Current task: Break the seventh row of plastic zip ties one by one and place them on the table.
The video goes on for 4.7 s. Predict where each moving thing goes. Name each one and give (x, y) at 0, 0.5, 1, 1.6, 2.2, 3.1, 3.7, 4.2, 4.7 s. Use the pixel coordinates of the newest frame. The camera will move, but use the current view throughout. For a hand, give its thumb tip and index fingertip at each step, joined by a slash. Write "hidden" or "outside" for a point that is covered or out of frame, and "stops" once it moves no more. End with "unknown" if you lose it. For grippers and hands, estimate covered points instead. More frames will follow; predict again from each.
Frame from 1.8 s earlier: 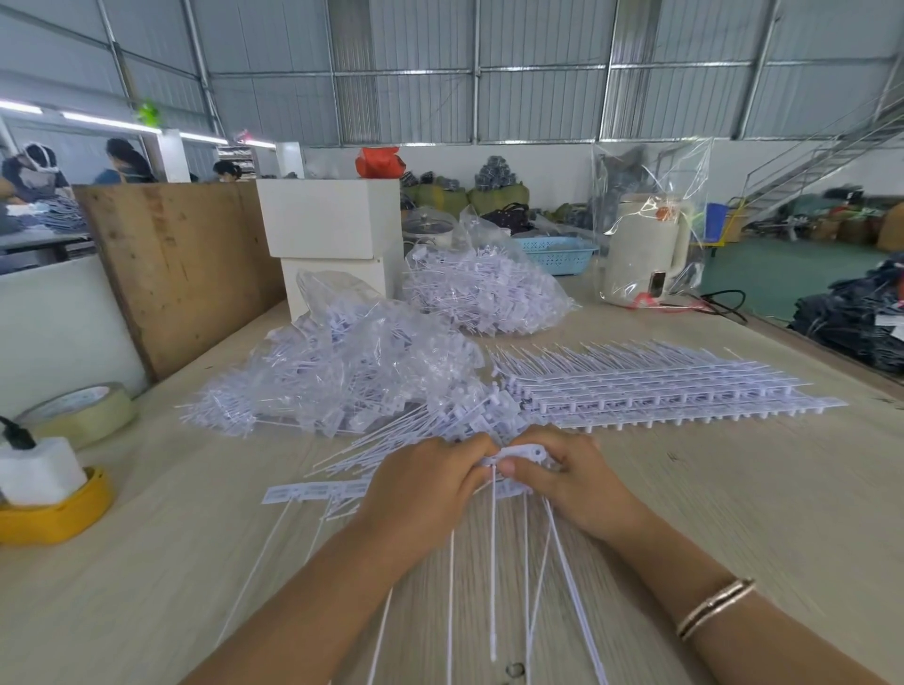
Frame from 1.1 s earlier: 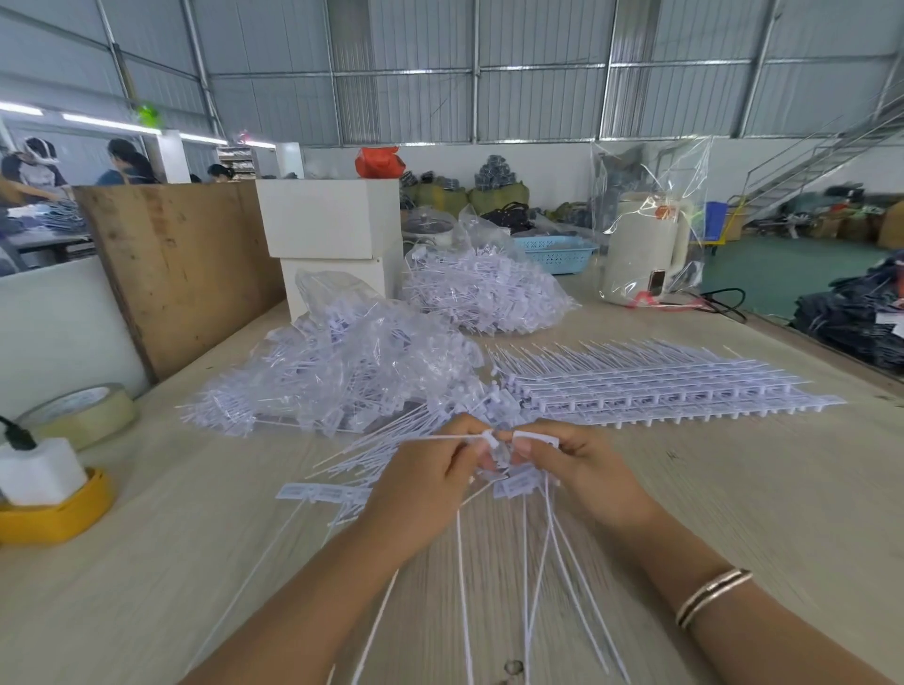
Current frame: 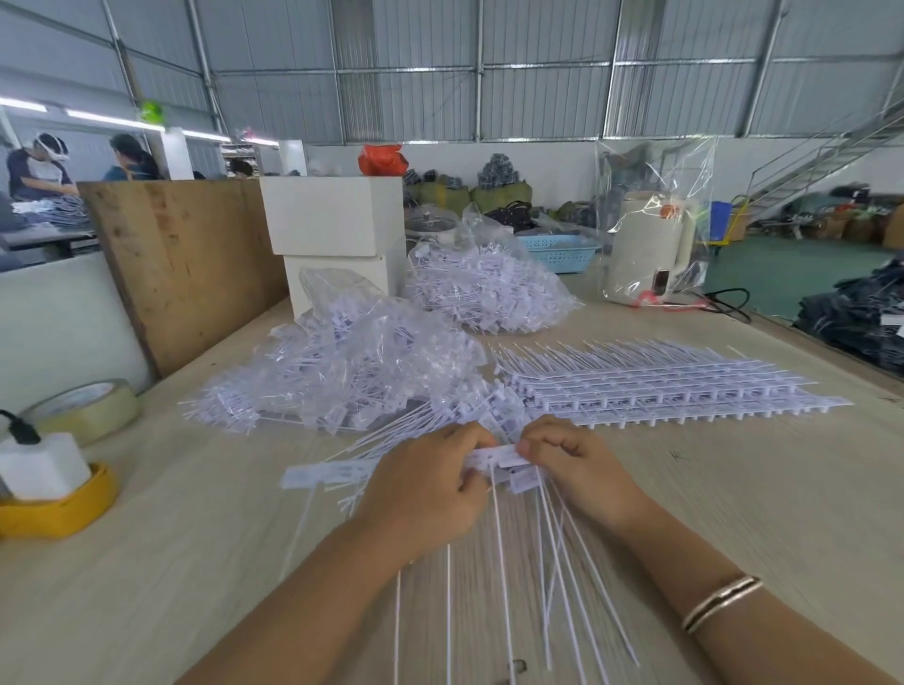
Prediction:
row of white plastic zip ties: (410, 473) (420, 479) (421, 478) (421, 479) (391, 476) (438, 473) (440, 477) (439, 479) (410, 475)
left hand: (485, 466)/(496, 447) (493, 467)/(496, 456) (499, 473)/(498, 457) (502, 464)/(496, 458) (490, 449)/(476, 436) (487, 460)/(497, 438) (502, 464)/(491, 446) (497, 465)/(488, 459) (489, 442)/(472, 423)
right hand: (513, 447)/(517, 464) (492, 467)/(507, 481) (495, 466)/(498, 476) (494, 448)/(497, 465) (505, 469)/(511, 460) (519, 438)/(522, 458) (490, 460)/(495, 467) (490, 457)/(491, 473) (503, 464)/(517, 464)

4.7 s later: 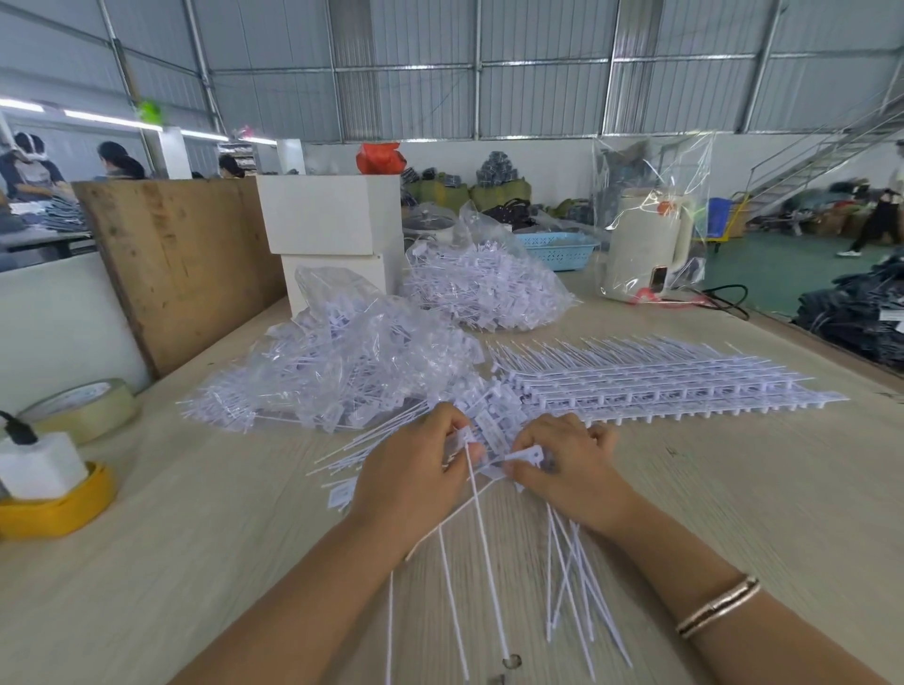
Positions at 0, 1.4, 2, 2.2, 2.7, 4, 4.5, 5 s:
row of white plastic zip ties: (407, 473) (454, 468) (456, 469) (457, 468) (431, 465) (478, 461) (479, 456) (482, 452)
left hand: (485, 440)/(468, 421) (496, 458)/(497, 438) (487, 455)/(494, 436) (488, 450)/(494, 437) (480, 445)/(476, 424) (482, 457)/(504, 440) (490, 460)/(491, 442) (496, 455)/(502, 437)
right hand: (499, 461)/(513, 461) (490, 455)/(503, 472) (491, 447)/(493, 452) (493, 446)/(493, 451) (535, 418)/(529, 437) (514, 439)/(519, 467) (486, 453)/(494, 462) (491, 444)/(488, 443)

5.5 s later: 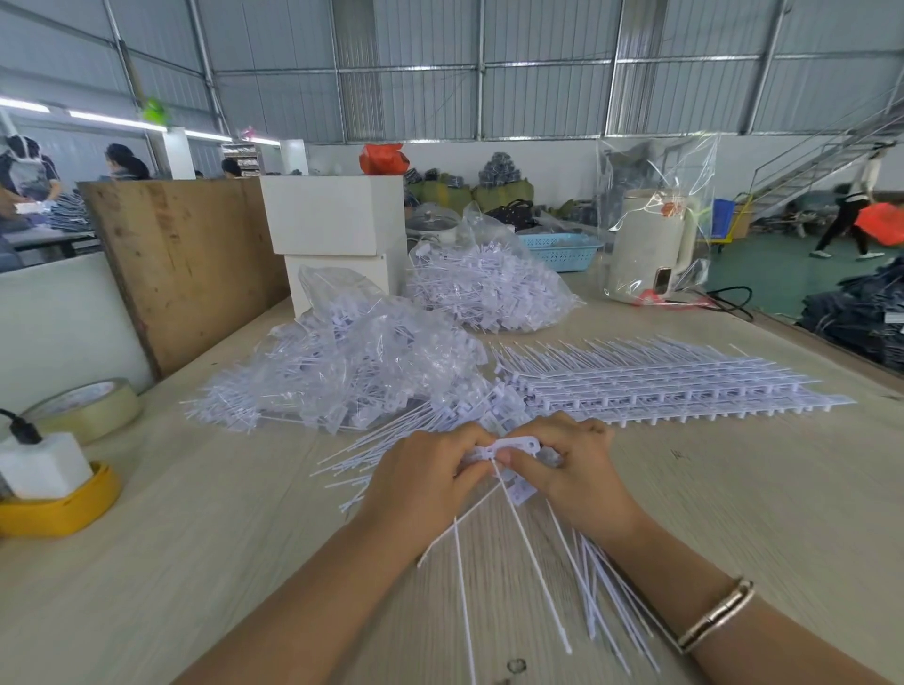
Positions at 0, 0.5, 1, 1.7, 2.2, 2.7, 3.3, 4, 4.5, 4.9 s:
row of white plastic zip ties: (484, 455) (459, 447) (480, 464) (495, 457) (498, 457) (498, 451) (494, 459) (472, 458) (485, 454) hidden
left hand: (503, 453)/(500, 443) (484, 447)/(477, 422) (495, 469)/(501, 426) (502, 464)/(490, 449) (498, 461)/(495, 449) (493, 457)/(492, 454) (499, 468)/(486, 470) (483, 463)/(488, 450) (494, 462)/(498, 424) (488, 453)/(487, 455)
right hand: (494, 442)/(493, 449) (503, 456)/(501, 449) (500, 434)/(487, 443) (487, 451)/(494, 463) (487, 457)/(506, 463) (489, 450)/(496, 455) (482, 458)/(489, 466) (519, 439)/(507, 430) (475, 450)/(493, 463) (526, 417)/(541, 409)

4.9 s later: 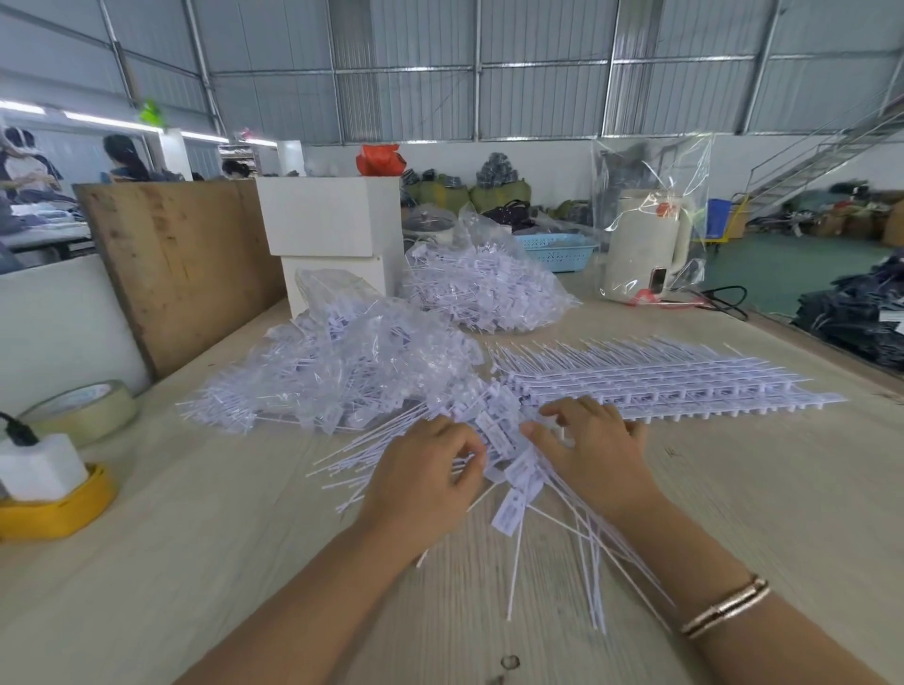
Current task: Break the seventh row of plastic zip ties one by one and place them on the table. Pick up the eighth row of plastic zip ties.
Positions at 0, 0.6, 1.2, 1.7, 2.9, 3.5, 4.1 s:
pile of loose white zip ties: (459, 428) (457, 441) (461, 442) (462, 444) (447, 437) (425, 437) (418, 427)
left hand: (483, 452)/(482, 454) (510, 466)/(452, 505) (458, 475)/(484, 443) (478, 496)/(442, 407) (461, 491)/(439, 397) (492, 465)/(485, 404) (496, 443)/(511, 410)
right hand: (521, 417)/(536, 409) (508, 476)/(502, 529) (580, 442)/(589, 472) (529, 533)/(542, 419) (469, 474)/(493, 399) (493, 441)/(509, 389) (516, 435)/(499, 418)

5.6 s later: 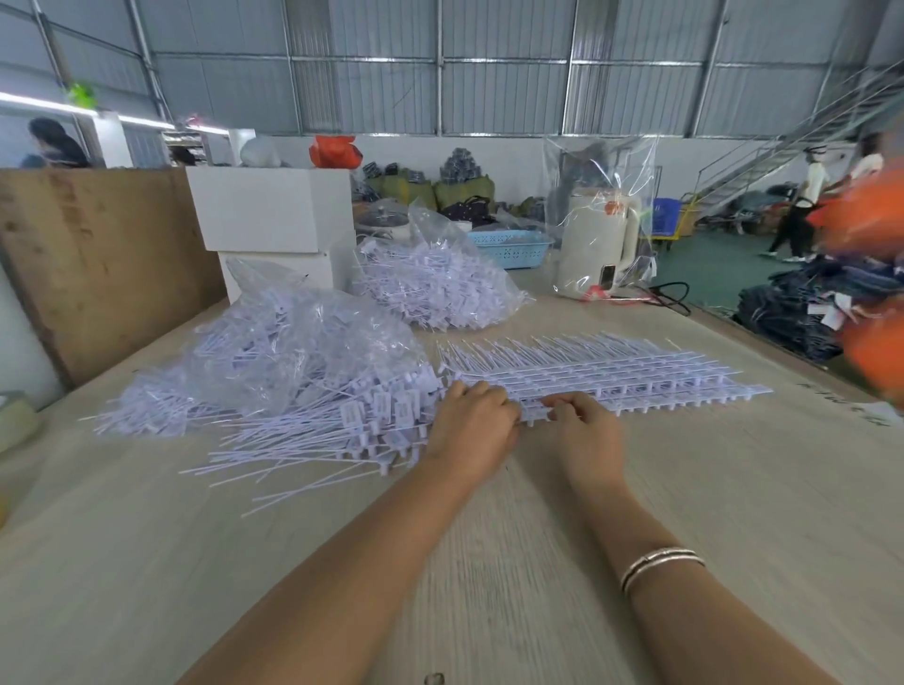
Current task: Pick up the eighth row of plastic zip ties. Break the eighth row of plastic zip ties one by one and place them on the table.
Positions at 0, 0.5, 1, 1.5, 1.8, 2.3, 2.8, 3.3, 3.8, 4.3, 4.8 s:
row of white plastic zip ties: (621, 400) (607, 401) (619, 448) (605, 560) (587, 539) (562, 555) (447, 546) (247, 552) (281, 483) (237, 546) (233, 547)
stack of white zip tie rows: (593, 373) (593, 373) (598, 406) (589, 393) (570, 386) (570, 382) (583, 379) (586, 378) (578, 382) stops
left hand: (522, 415)/(512, 409) (504, 403)/(494, 403) (528, 405)/(541, 424) (483, 456)/(503, 462) (475, 457)/(501, 465) (472, 451)/(495, 476) (407, 401)/(414, 429) (379, 429)/(368, 444) (402, 452)/(390, 459) (456, 492)/(444, 469) (445, 474)/(433, 467)
right hand: (562, 407)/(540, 398) (559, 418)/(554, 380) (517, 430)/(501, 417) (550, 418)/(534, 418) (533, 426)/(499, 427) (500, 399)/(479, 379) (511, 388)/(490, 371) (518, 413)/(501, 386) (494, 361)/(465, 378) (451, 428)/(458, 468) (441, 465)/(452, 487)

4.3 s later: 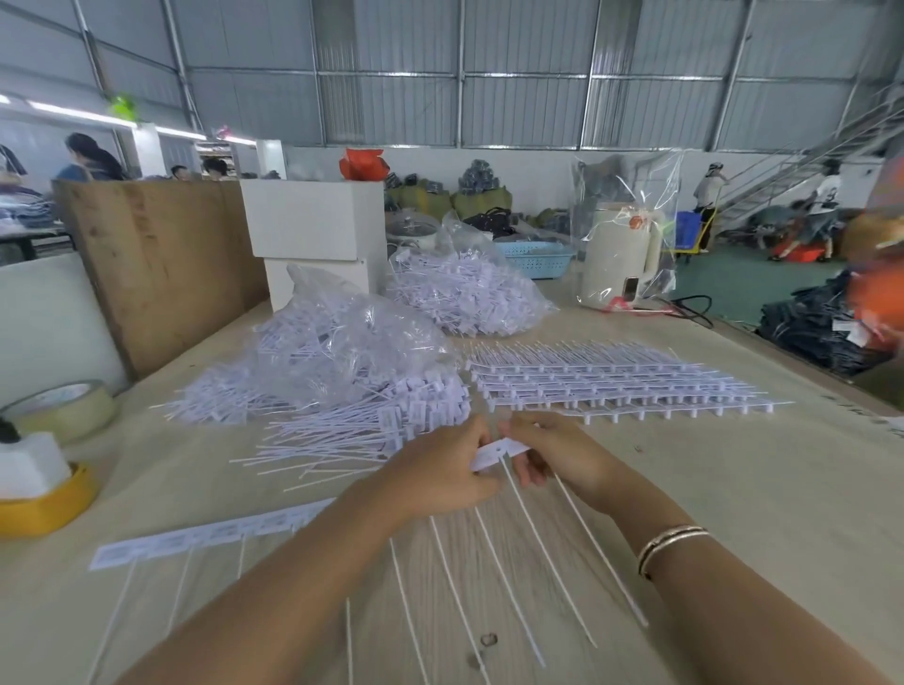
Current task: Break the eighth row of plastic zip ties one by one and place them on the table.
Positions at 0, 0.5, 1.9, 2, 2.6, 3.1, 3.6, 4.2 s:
row of white plastic zip ties: (318, 514) (317, 514) (327, 509) (325, 508) (330, 513) (310, 511) (304, 512) (341, 500)
single white zip tie: hidden hidden hidden hidden hidden (550, 531) (525, 557) (525, 557)
left hand: (499, 481)/(488, 460) (490, 463)/(478, 458) (480, 481)/(468, 461) (480, 476)/(466, 463) (475, 452)/(488, 436) (485, 465)/(468, 449) (483, 472)/(455, 453) (471, 481)/(473, 443)
right hand: (495, 422)/(503, 458) (488, 455)/(499, 473) (492, 447)/(496, 464) (481, 457)/(487, 469) (478, 452)/(485, 452) (494, 432)/(509, 451) (452, 449)/(453, 465) (478, 444)/(481, 456)

